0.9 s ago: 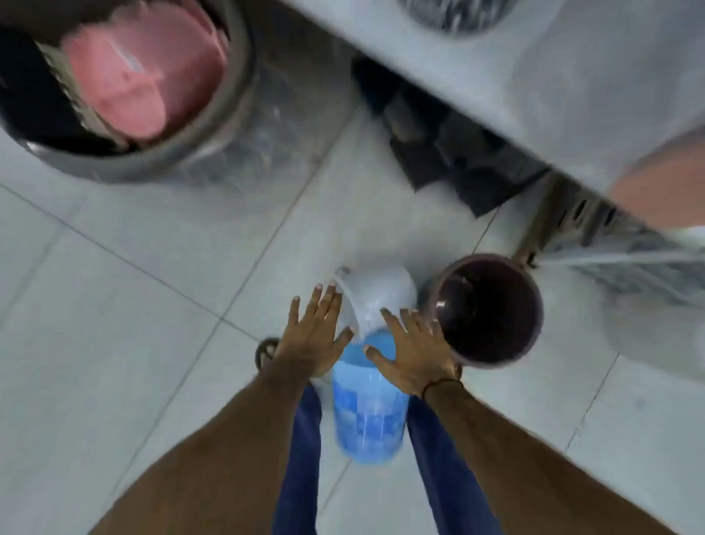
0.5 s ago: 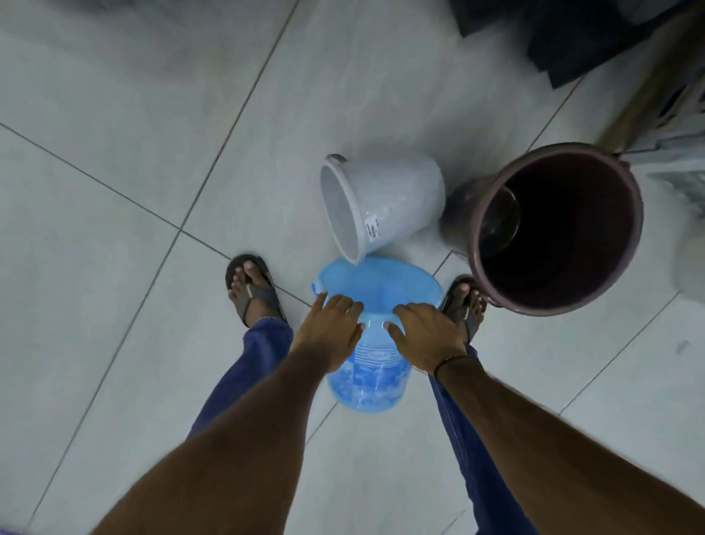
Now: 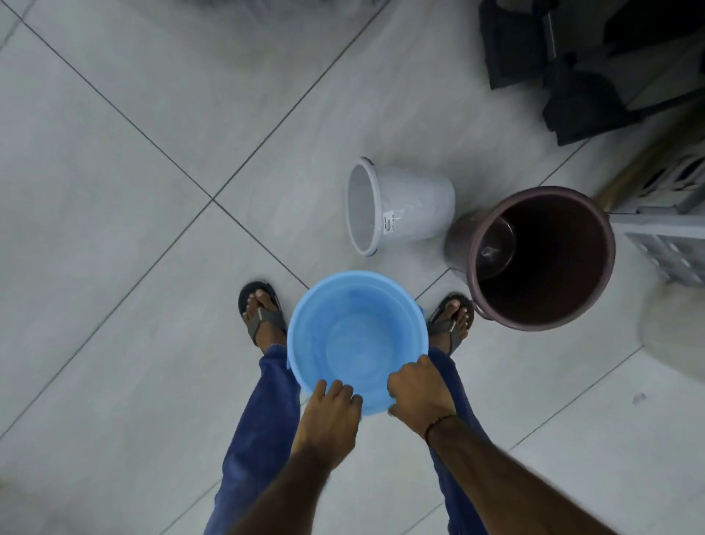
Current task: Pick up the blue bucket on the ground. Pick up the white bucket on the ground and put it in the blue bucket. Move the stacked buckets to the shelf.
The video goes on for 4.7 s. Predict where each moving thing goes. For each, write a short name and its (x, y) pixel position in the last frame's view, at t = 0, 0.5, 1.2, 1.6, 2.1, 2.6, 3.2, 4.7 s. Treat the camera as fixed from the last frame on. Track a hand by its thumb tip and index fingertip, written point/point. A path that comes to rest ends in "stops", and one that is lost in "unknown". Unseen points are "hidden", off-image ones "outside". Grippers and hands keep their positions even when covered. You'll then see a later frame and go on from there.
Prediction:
blue plastic bucket: (358, 341) (356, 376) (365, 381) (365, 381) (365, 381) (365, 381) (365, 381) (360, 377)
small white plastic bucket: (399, 206) (399, 206) (400, 221) (359, 210) (347, 220) (345, 219) (351, 345) (362, 387)
left hand: (348, 425)/(348, 419) (359, 446)/(360, 432) (381, 261)/(367, 256) (363, 240)/(364, 238) (341, 274)/(348, 267) (319, 273)/(333, 264) outside/(334, 502) (311, 425)/(285, 420)
right hand: (394, 397)/(398, 394) (406, 426)/(402, 417) (378, 233)/(361, 219) (379, 196)/(380, 207) (382, 252)/(380, 255) (391, 250)/(384, 257) (459, 469)/(432, 465) (411, 408)/(421, 392)

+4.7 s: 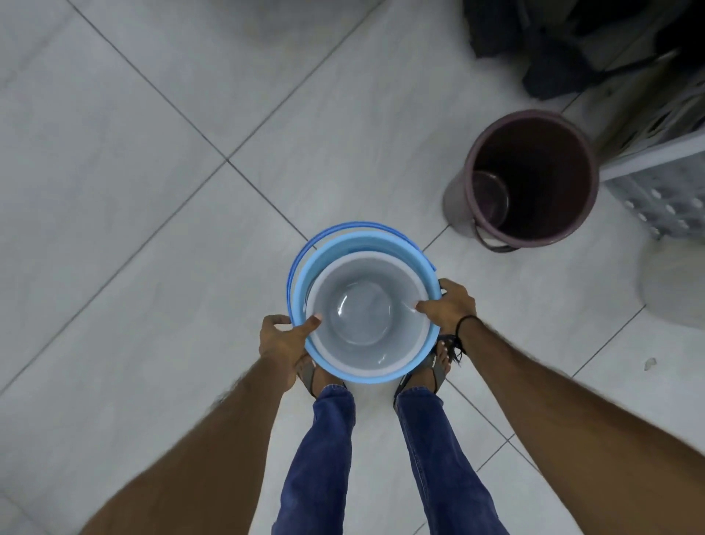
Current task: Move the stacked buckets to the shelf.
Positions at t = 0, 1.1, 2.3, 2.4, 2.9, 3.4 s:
blue plastic bucket: (365, 306) (544, 193) (473, 28) outside hidden hidden
small white plastic bucket: (367, 313) (587, 175) outside outside hidden hidden
dark brown plastic bucket: (523, 181) hidden (503, 97) outside hidden hidden
left hand: (319, 314)/(293, 320) (547, 140)/(504, 141) outside outside unknown
right hand: (417, 305)/(426, 295) (638, 188)/(645, 190) outside outside unknown

